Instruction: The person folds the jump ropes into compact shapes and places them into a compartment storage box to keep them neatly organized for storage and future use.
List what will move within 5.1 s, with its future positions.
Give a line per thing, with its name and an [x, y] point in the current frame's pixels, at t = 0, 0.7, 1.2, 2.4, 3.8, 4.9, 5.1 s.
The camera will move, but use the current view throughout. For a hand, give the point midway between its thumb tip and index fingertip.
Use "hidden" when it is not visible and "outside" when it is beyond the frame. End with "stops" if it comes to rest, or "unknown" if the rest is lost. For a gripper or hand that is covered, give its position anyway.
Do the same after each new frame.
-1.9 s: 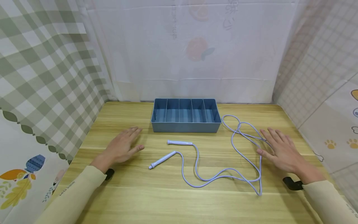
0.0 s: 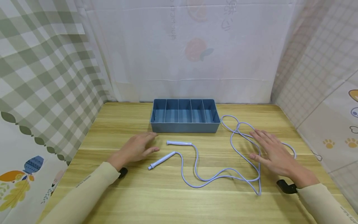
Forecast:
left hand: [161, 143] [168, 142] [174, 141] [179, 143] [181, 144] [179, 139] [178, 139]

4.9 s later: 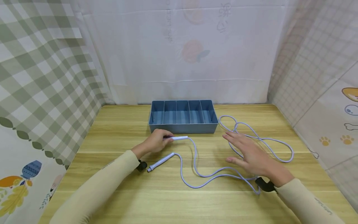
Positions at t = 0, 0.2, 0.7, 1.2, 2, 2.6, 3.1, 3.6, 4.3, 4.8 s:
light purple jump rope: [222, 170] [220, 170] [218, 171] [209, 173] [204, 175] [201, 176] [199, 176] [197, 175] [194, 175] [192, 173]
right hand: [229, 148] [225, 149] [214, 152] [204, 155] [192, 157] [179, 157] [172, 160] [170, 161] [168, 162] [166, 161]

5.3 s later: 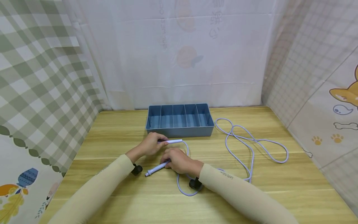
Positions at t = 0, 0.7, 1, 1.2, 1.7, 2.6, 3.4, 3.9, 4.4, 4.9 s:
light purple jump rope: [188, 176] [188, 174] [188, 173] [188, 172] [189, 171] [192, 170] [184, 157] [190, 148] [187, 133] [191, 133]
left hand: [171, 143] [170, 147] [170, 147] [170, 147] [172, 149] [173, 148] [172, 146] [170, 141] [163, 135] [158, 135]
right hand: [166, 167] [173, 156] [175, 154] [176, 152] [177, 150] [179, 147] [182, 142] [184, 148] [194, 144] [206, 144]

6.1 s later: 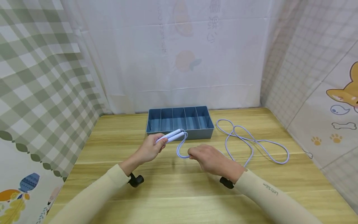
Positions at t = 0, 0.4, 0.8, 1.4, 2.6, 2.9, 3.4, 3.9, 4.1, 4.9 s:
light purple jump rope: [182, 142] [182, 145] [183, 149] [185, 153] [191, 154] [190, 146] [180, 132] [183, 140] [185, 149] [196, 164]
left hand: [171, 143] [179, 150] [183, 153] [186, 158] [186, 158] [184, 150] [178, 138] [180, 145] [184, 151] [192, 167]
right hand: [194, 159] [192, 151] [191, 148] [189, 149] [196, 145] [199, 147] [192, 159] [194, 165] [194, 160] [196, 151]

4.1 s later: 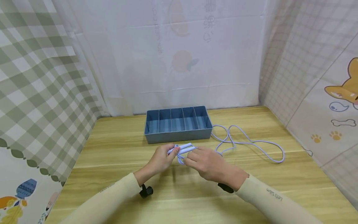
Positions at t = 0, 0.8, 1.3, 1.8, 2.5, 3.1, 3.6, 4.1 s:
light purple jump rope: [183, 150] [194, 166] [193, 152] [187, 141] [182, 143] [190, 163] [194, 170] [191, 152]
left hand: [182, 152] [190, 169] [190, 157] [184, 148] [180, 149] [187, 165] [190, 175] [189, 157]
right hand: [193, 161] [194, 152] [194, 150] [190, 158] [199, 164] [196, 157] [195, 157] [196, 154]

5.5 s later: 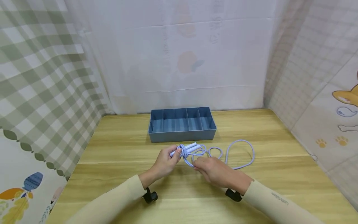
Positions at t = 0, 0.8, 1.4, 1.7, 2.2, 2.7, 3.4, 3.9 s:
light purple jump rope: [187, 150] [188, 162] [197, 175] [198, 174] [191, 150] [185, 145] [188, 156] [196, 175]
left hand: [185, 154] [186, 163] [193, 178] [194, 177] [189, 157] [183, 151] [186, 160] [192, 178]
right hand: [200, 171] [205, 167] [202, 162] [200, 161] [195, 161] [199, 166] [204, 165] [202, 161]

